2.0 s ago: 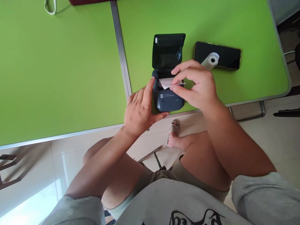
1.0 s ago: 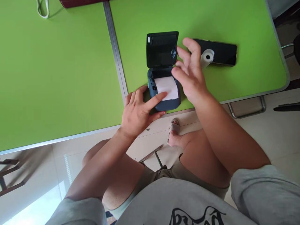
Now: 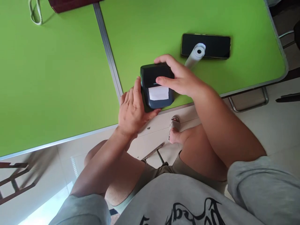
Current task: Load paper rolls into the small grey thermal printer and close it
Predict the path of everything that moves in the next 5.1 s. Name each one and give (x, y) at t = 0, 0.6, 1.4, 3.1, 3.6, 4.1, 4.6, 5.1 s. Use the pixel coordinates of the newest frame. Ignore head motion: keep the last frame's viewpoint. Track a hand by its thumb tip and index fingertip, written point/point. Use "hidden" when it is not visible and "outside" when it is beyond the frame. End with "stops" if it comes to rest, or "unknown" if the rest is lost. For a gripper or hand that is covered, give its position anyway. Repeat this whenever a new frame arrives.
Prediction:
small grey thermal printer: (157, 86) (157, 86) (157, 86) (159, 86) (159, 87) (160, 86) (159, 87) (155, 98)
white paper roll with wide black core: hidden hidden (158, 78) (195, 64) (184, 68) stops
white paper roll with narrow core: (196, 54) (196, 54) (196, 54) (196, 54) (196, 54) (212, 80) (208, 55) (144, 85)
left hand: (163, 108)/(143, 79) (164, 109)/(143, 81) (164, 108)/(144, 80) (164, 109)/(144, 80) (165, 109)/(145, 79) (164, 109)/(146, 80) (164, 109)/(144, 80) (164, 109)/(153, 75)
right hand: (152, 81)/(154, 65) (166, 70)/(161, 59) (159, 59)/(169, 38) (175, 73)/(187, 70) (182, 75)/(181, 58) (217, 86)/(204, 80) (208, 66)/(218, 33) (155, 79)/(169, 58)

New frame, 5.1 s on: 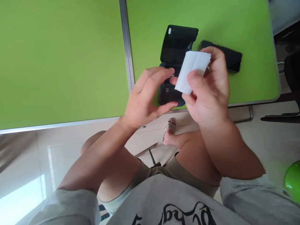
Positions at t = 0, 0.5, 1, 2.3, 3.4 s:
white paper roll with narrow core: (192, 72) (180, 71) (175, 78) (179, 71) hidden
left hand: (180, 106)/(171, 72) (177, 88)/(171, 65) (172, 85)/(171, 70) (174, 93)/(168, 63) unknown
right hand: (186, 72)/(201, 56) (181, 81)/(184, 71) (172, 85)/(176, 76) (178, 75)/(181, 72) (181, 93)/(192, 99)

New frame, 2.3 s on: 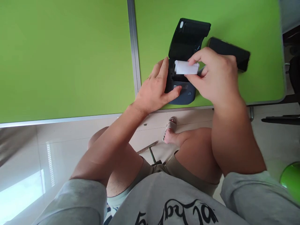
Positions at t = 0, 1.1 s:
right hand: (185, 72)/(189, 69) (189, 91)/(200, 97)

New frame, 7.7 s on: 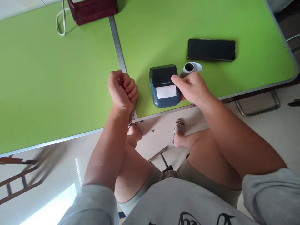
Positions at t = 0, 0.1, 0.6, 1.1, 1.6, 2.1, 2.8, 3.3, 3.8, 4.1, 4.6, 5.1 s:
white paper roll with wide black core: (190, 69) (190, 69) (190, 69) (190, 69) (190, 69) (190, 69) (190, 69) (190, 69) (190, 69) (190, 69) (188, 72) (182, 67)
white paper roll with narrow core: hidden hidden hidden hidden hidden (165, 79) (164, 82) (228, 34) (219, 59) (211, 59) stops
left hand: (121, 66)/(121, 86) (122, 65)/(121, 86) (152, 82)/(149, 82) (168, 111)/(152, 80) (168, 107)/(155, 82) (168, 108)/(151, 81) stops
right hand: (169, 75)/(173, 91) (169, 75)/(173, 93) (168, 74)/(175, 94) (169, 76)/(175, 94) (169, 83)/(177, 96) unknown

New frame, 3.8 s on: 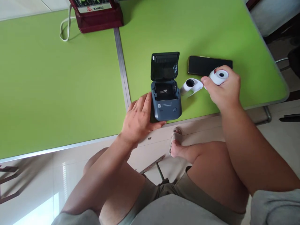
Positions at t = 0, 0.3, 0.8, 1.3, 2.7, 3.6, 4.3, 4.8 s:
white paper roll with wide black core: (190, 86) (190, 86) (189, 87) (183, 82) (165, 95) hidden hidden hidden
white paper roll with narrow core: (219, 77) (211, 76) (215, 78) stops
left hand: (169, 124)/(153, 93) (169, 124)/(153, 92) (169, 122)/(153, 93) (169, 122)/(153, 93) (162, 121)/(163, 98) (163, 122)/(159, 93) (169, 121)/(153, 93) (168, 119)/(156, 95)
right hand: (200, 82)/(209, 78) (202, 84)/(211, 67) (182, 91)/(182, 78) (182, 88)/(185, 72) (172, 96)/(171, 100) (169, 93)/(169, 81) (180, 81)/(174, 79) (178, 87)/(171, 74)

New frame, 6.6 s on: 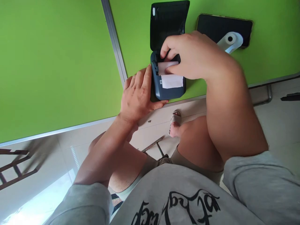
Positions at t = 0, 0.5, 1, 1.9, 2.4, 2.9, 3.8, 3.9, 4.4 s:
white paper roll with wide black core: (168, 68) (223, 34) (208, 54) (197, 51) stops
white paper roll with narrow core: (229, 43) (229, 43) (229, 43) (229, 43) (199, 49) (171, 55) (168, 59) (168, 60) (164, 67)
right hand: (163, 72)/(159, 61) (234, 15)/(207, 15) (186, 57)/(199, 61) (210, 51)/(214, 31) unknown

